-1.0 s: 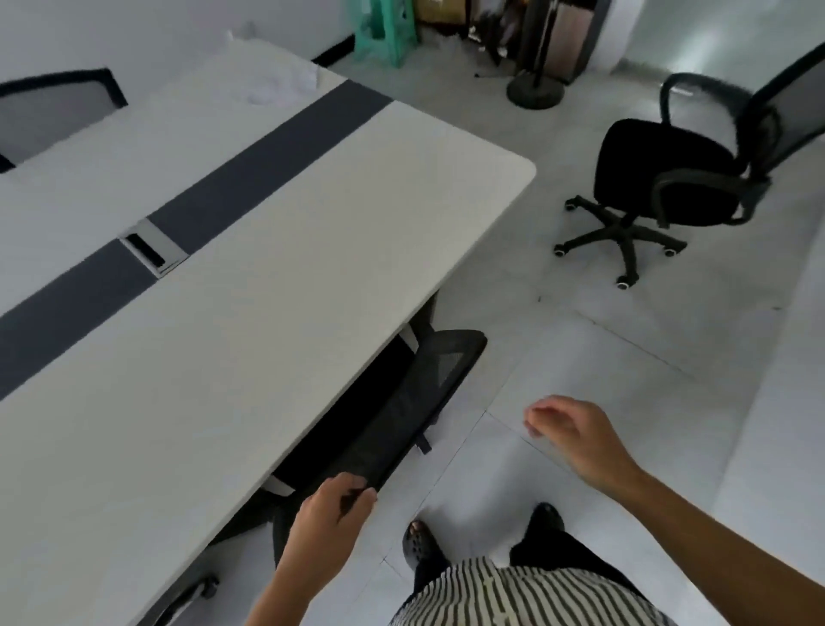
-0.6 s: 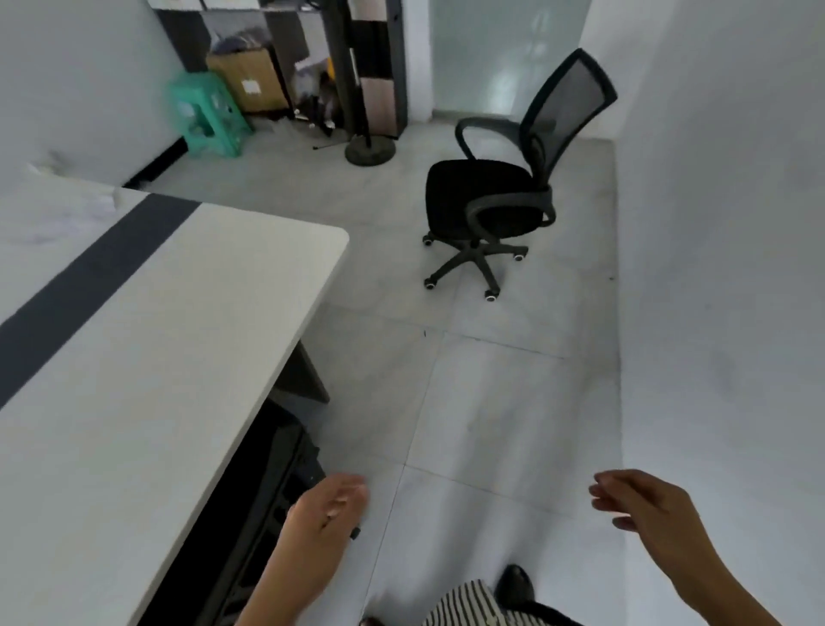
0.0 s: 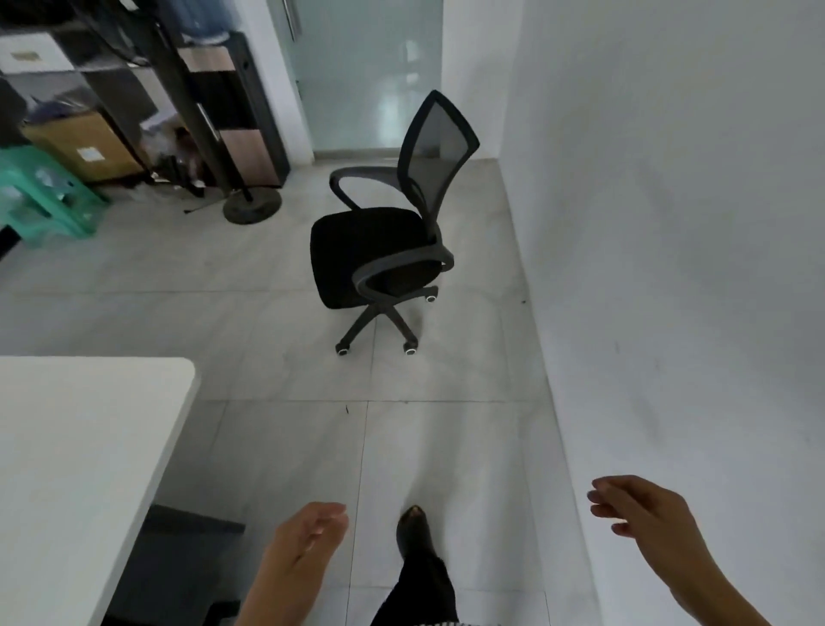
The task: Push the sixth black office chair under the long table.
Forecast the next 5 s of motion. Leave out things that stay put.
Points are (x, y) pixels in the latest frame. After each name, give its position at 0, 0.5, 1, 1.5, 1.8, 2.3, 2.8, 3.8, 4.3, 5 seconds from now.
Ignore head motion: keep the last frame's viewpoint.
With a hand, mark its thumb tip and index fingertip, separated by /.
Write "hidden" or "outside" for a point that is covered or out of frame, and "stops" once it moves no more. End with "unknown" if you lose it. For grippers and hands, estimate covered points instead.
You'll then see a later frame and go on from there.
black mesh-back office chair: (384, 245) (384, 245) (384, 245) (389, 243) (396, 254) (379, 251) (351, 248) (262, 234) (221, 256) (158, 304)
left hand: (340, 528)/(356, 520) (409, 264)/(413, 265) (470, 150)/(473, 152) (471, 117)/(458, 123) (478, 130)/(451, 128) (455, 126)/(435, 126) (407, 147)/(396, 151) (271, 100)/(271, 119) (225, 117)/(227, 127) (129, 147)/(133, 157)
right hand: (602, 488)/(592, 491) (578, 313)/(570, 312) (564, 147)/(559, 148) (519, 90)/(514, 92) (473, 79)/(471, 82) (425, 99)/(432, 107) (399, 110)/(406, 110) (264, 91)/(269, 98) (190, 110)/(194, 114) (68, 150)/(75, 155)

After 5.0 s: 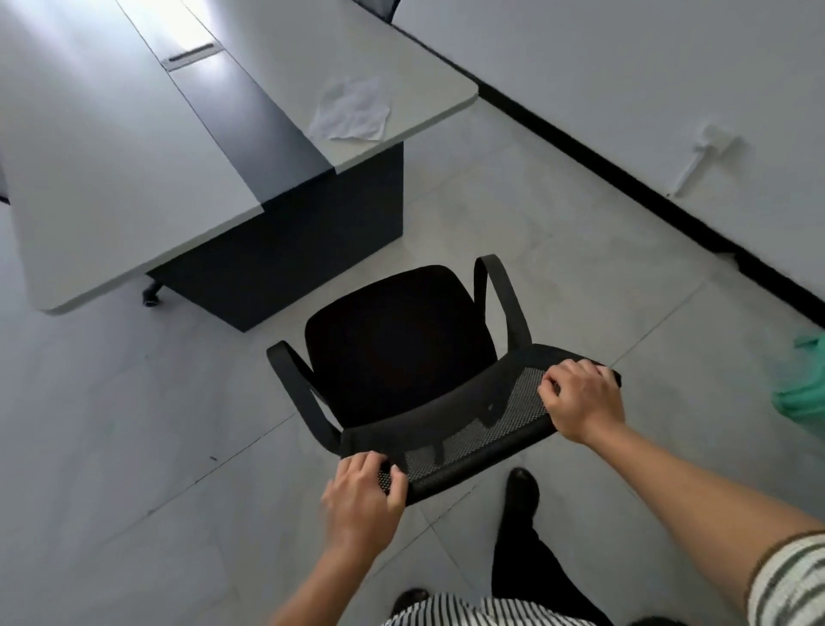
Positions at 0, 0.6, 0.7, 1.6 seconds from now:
black mesh-back office chair: (419, 381) (386, 266) (374, 256) (314, 216)
left hand: (398, 464)/(390, 455) (383, 325)/(377, 332) (369, 314)/(364, 323) (272, 267)/(274, 283)
right hand: (548, 380)/(551, 389) (479, 235)/(486, 248) (467, 227)/(474, 240) (391, 217)/(403, 232)

